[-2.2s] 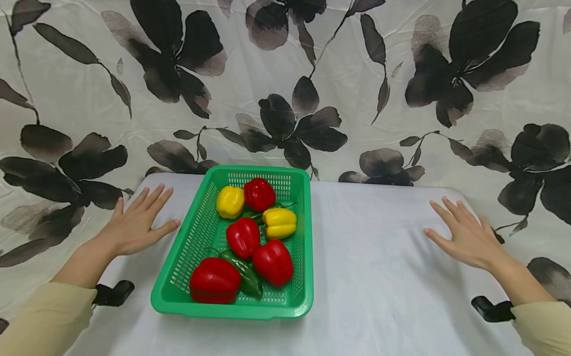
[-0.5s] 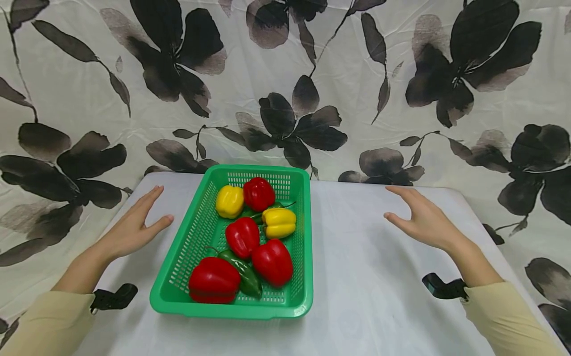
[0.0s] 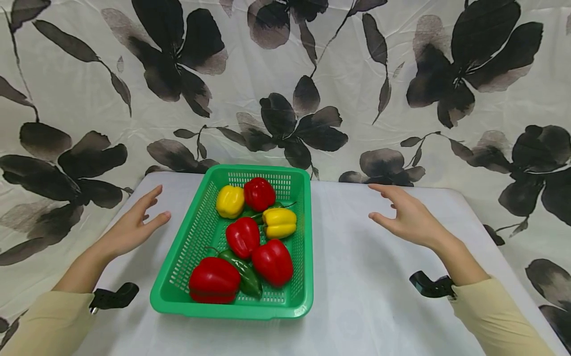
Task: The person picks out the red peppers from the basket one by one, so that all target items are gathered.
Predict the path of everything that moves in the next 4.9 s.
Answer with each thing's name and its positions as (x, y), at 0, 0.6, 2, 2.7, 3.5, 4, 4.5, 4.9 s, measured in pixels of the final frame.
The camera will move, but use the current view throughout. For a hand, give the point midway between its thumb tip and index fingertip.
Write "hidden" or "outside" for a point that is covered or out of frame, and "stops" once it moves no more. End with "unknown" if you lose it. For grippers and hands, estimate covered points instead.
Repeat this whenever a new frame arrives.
left hand: (160, 198) (163, 201) (179, 216) (183, 216) stops
right hand: (361, 200) (336, 200) (287, 210) (274, 217) (261, 231) (257, 238) (256, 241) (254, 246)

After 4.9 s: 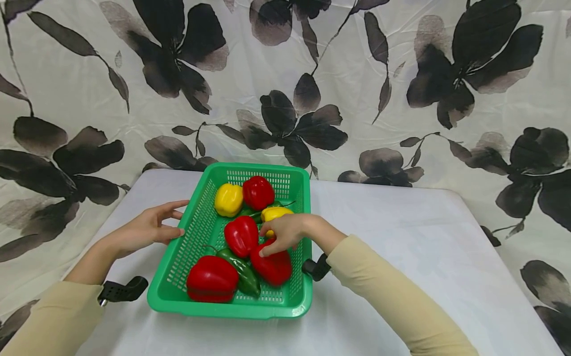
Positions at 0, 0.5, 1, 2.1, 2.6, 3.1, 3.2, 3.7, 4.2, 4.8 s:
red bell pepper: (271, 262) (271, 262) (271, 264) (274, 260) (272, 251) (274, 243) (276, 240) (285, 225) (297, 214) (316, 204)
right hand: (253, 245) (251, 246) (250, 251) (252, 248) (252, 237) (255, 231) (256, 229) (269, 212) (284, 200) (302, 192)

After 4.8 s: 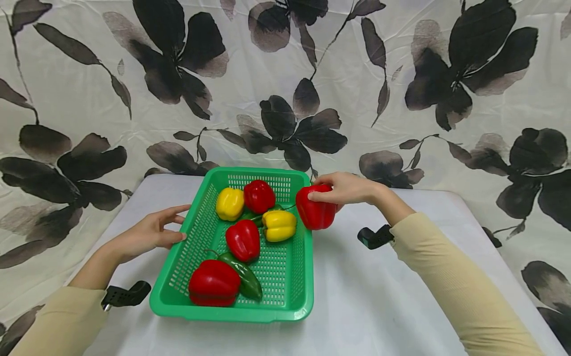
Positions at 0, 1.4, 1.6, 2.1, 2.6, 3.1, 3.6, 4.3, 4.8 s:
red bell pepper: (316, 207) (337, 208) (338, 210) (340, 214) stops
right hand: (302, 195) (325, 198) (326, 200) (328, 203) (329, 203) (328, 201) (329, 199) (331, 197) (334, 194)

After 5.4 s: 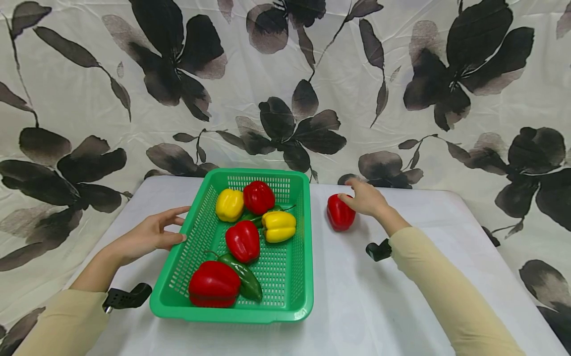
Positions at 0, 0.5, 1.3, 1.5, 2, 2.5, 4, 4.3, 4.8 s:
right hand: (334, 189) (328, 188) (308, 182) (301, 182) (282, 186) (265, 190) (239, 218) (236, 221) (234, 225)

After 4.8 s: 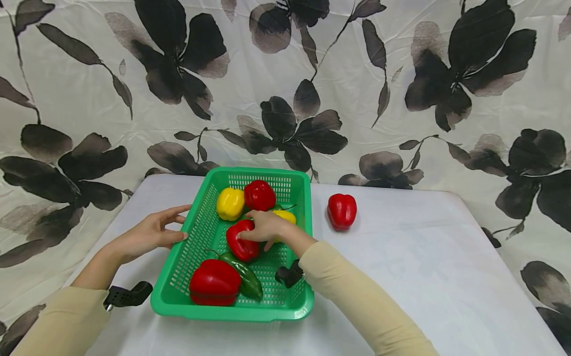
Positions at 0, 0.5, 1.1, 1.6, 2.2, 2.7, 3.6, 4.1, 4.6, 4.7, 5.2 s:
red bell pepper: (243, 240) (242, 240) (241, 241) (241, 242) (241, 241) (237, 238) (245, 228) (253, 218) (264, 212) (266, 210) (279, 203)
right hand: (235, 224) (233, 228) (232, 230) (231, 232) (230, 231) (228, 227) (234, 218) (244, 208) (254, 204) (255, 202) (267, 195)

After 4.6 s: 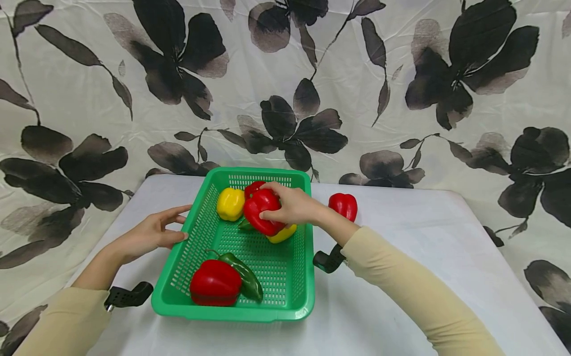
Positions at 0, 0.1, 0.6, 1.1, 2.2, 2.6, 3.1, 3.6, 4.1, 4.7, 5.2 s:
red bell pepper: (264, 212) (266, 211) (278, 203) (292, 197) (331, 191) (341, 192) (353, 192) (362, 195) (369, 197) (375, 201) (376, 207)
right hand: (254, 204) (255, 203) (267, 195) (282, 188) (323, 181) (333, 184) (346, 184) (355, 186) (361, 189) (367, 192) (367, 198)

